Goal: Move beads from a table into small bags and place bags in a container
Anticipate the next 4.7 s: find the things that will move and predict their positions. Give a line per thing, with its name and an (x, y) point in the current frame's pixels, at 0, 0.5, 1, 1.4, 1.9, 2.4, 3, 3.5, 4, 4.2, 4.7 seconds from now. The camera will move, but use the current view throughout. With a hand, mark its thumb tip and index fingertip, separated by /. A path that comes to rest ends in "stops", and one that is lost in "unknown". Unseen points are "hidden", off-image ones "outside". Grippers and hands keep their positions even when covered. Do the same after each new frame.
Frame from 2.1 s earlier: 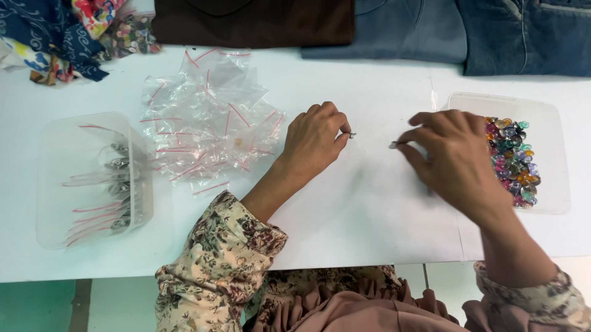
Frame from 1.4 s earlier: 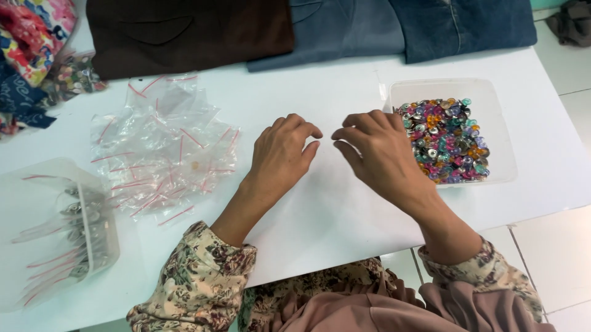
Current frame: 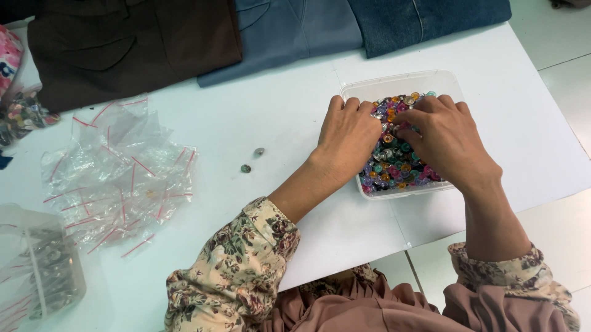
left hand: (361, 133)/(365, 142) (352, 130)/(360, 136) (343, 135)/(340, 131) (248, 180)/(248, 175) (244, 179)/(244, 173) (322, 147)/(326, 142) (342, 131)/(357, 139) (349, 130)/(362, 142) (394, 139)/(403, 144) (399, 138)/(407, 141) (380, 129)/(387, 142)
right hand: (402, 131)/(397, 121) (403, 123)/(405, 116) (377, 127)/(377, 118) (280, 170)/(277, 166) (272, 173)/(272, 170) (362, 142)/(359, 131) (398, 150)/(392, 123) (439, 144)/(422, 130) (428, 151)/(420, 132) (435, 148)/(425, 132) (437, 130)/(412, 124)

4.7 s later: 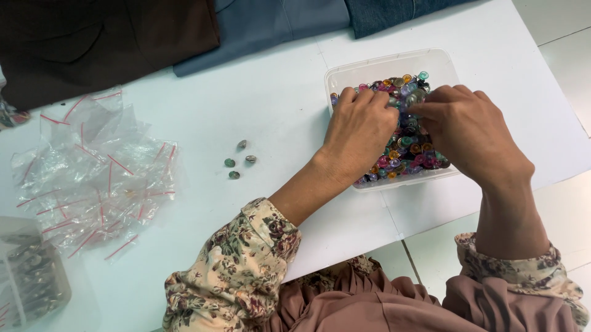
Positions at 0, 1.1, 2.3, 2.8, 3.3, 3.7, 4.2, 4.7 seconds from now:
metallic button: hidden hidden hidden (269, 179) (254, 179) stops
left hand: (373, 116)/(380, 130) (369, 129)/(363, 127) (357, 137)/(350, 135) (240, 188)/(240, 188) (235, 192)/(233, 180) (333, 158)/(333, 148) (381, 128)/(386, 123) (381, 126)/(379, 126)
right hand: (433, 115)/(407, 109) (434, 118)/(427, 107) (411, 113)/(409, 106) (273, 179)/(272, 172) (264, 182)/(261, 176) (414, 120)/(417, 112) (421, 118)/(421, 112) (398, 128)/(389, 119)

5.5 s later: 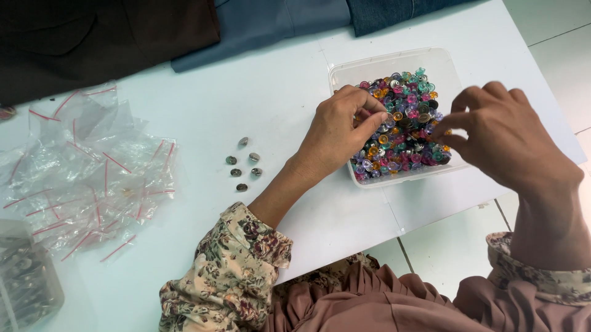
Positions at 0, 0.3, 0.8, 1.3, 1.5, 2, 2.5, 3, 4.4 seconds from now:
metallic button: hidden hidden hidden (352, 151) (274, 176) (255, 198) (253, 200) stops
metallic button: hidden hidden hidden (373, 146) (312, 177) (267, 194) (264, 191) stops
left hand: (383, 116)/(382, 120) (383, 118)/(381, 120) (383, 118)/(381, 121) (342, 154)/(340, 150) (262, 181)/(261, 182) (243, 203)/(242, 196) (315, 173)/(317, 168) (396, 146)/(401, 143) (387, 138)/(384, 143)
right hand: (439, 140)/(432, 135) (442, 151)/(429, 142) (412, 143)/(408, 139) (381, 146)/(378, 133) (316, 182)/(318, 169) (269, 191)/(266, 187) (401, 159)/(394, 145) (430, 145)/(419, 142) (403, 153)/(400, 144)

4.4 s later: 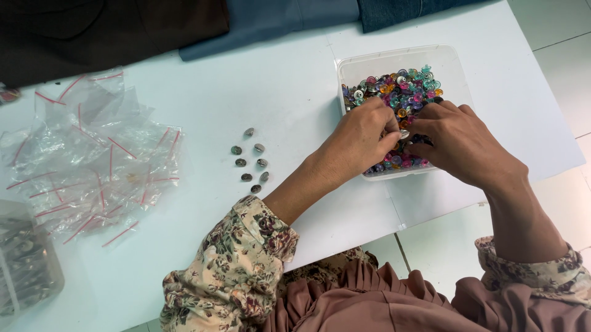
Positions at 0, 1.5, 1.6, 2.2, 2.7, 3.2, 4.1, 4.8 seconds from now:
metallic button: (404, 135) (244, 152) (244, 151) hidden hidden hidden hidden hidden
metallic button: hidden (247, 139) (246, 140) hidden hidden (227, 157) hidden (239, 144)
small clear zip bag: hidden hidden hidden (109, 153) (122, 145) (211, 127) (213, 149) (193, 134)
left hand: (396, 133)/(393, 137) (234, 146)/(233, 147) (234, 146)/(233, 146) (75, 140)/(78, 137) (96, 144)/(101, 124) (210, 133)/(207, 131) (238, 166)/(223, 123) (209, 148)/(193, 116)
right hand: (410, 149)/(408, 140) (253, 140)/(252, 135) (254, 139)/(252, 131) (117, 163)/(141, 148) (155, 139)/(159, 128) (228, 128)/(228, 126) (223, 155)/(225, 156) (239, 144)/(238, 132)

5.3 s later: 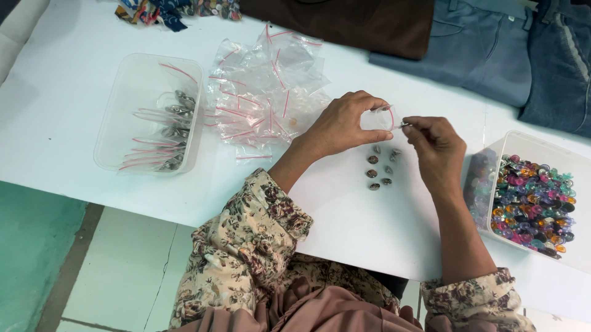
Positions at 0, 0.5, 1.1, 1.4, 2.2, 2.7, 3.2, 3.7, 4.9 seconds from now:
small clear zip bag: (380, 120) (381, 125) (380, 122) (377, 117) (381, 125) (382, 126) (374, 103) (375, 108) (378, 120)
left hand: (390, 137)/(384, 106) (392, 143)/(386, 112) (390, 140)/(385, 109) (388, 135)/(381, 103) (391, 143)/(385, 113) (393, 145)/(386, 114) (384, 119)/(382, 92) (386, 125)/(382, 98) (388, 139)/(384, 109)
right hand: (406, 127)/(409, 122) (409, 129)/(407, 118) (413, 127)/(412, 122) (389, 153)/(397, 141) (406, 133)/(408, 115) (409, 131)/(412, 112) (376, 159)/(373, 144) (383, 151)/(379, 145) (413, 126)/(415, 119)

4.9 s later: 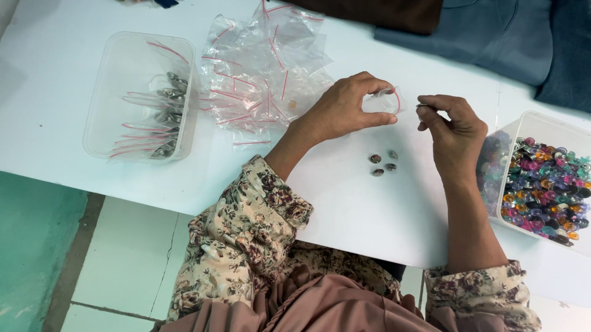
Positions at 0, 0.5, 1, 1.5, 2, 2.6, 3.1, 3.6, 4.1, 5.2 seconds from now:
small clear zip bag: (383, 102) (385, 109) (387, 110) (383, 87) (384, 101) (392, 115) (391, 109) (380, 86) (390, 104) (397, 112)
left hand: (394, 123)/(389, 91) (396, 128)/(393, 96) (397, 129)/(394, 98) (393, 105)/(392, 77) (394, 120)/(393, 91) (403, 134)/(404, 106) (400, 128)/(400, 100) (392, 102)/(390, 74) (399, 123)/(399, 98) (400, 127)/(414, 108)
right hand: (421, 109)/(423, 101) (417, 113)/(414, 103) (422, 109)/(420, 97) (391, 165)/(387, 150) (399, 146)/(390, 144) (418, 122)/(417, 116) (431, 114)/(430, 106) (364, 181)/(358, 182) (421, 128)/(427, 122) (451, 111)/(451, 102)

